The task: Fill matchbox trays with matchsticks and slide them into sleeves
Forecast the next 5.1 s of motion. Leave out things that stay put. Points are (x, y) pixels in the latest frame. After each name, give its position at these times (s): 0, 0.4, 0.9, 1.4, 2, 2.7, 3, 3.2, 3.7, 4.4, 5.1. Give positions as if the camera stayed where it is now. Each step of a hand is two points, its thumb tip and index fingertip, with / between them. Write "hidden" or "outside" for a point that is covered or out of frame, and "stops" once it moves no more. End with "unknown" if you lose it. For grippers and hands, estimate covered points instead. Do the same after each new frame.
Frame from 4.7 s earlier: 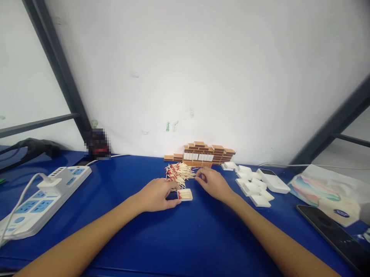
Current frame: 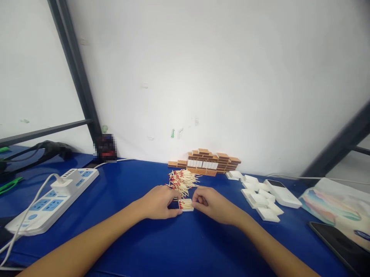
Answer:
red-tipped matchstick: hidden hidden hidden hidden hidden (196, 188) (196, 188) (196, 188) (187, 199) (185, 203) hidden
right hand: (194, 204)/(196, 208) (193, 206)/(194, 209) (191, 207)/(192, 210) (189, 204)/(192, 206) (198, 187)/(198, 188) (201, 187)/(202, 190) (200, 189)/(202, 190) (202, 186)/(203, 189) (193, 198)/(194, 201) (191, 204)/(191, 207) (200, 187)/(200, 189)

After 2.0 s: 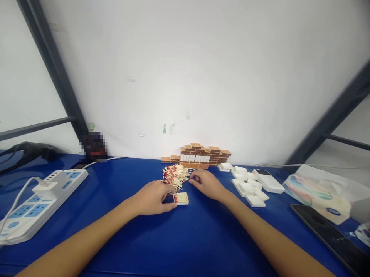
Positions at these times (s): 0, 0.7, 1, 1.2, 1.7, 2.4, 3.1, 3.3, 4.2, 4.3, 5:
red-tipped matchstick: hidden (190, 180) (189, 181) (190, 181) (181, 192) (178, 196) hidden hidden hidden hidden hidden
red-tipped matchstick: hidden hidden hidden hidden hidden hidden (190, 183) (187, 182) (180, 196) stops
right hand: (191, 180)/(192, 180) (194, 180)/(196, 182) (193, 181)/(195, 182) (195, 179)/(196, 182) (186, 190)/(187, 193) (185, 196)/(185, 199) (193, 180)/(193, 181) (192, 182)/(194, 184) (186, 196)/(186, 198) stops

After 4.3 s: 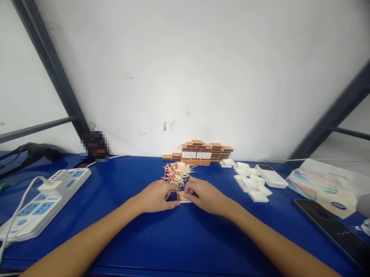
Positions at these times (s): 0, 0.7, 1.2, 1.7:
right hand: (187, 194)/(189, 196) (187, 193)/(188, 196) (189, 187)/(190, 192) (189, 183)/(189, 182)

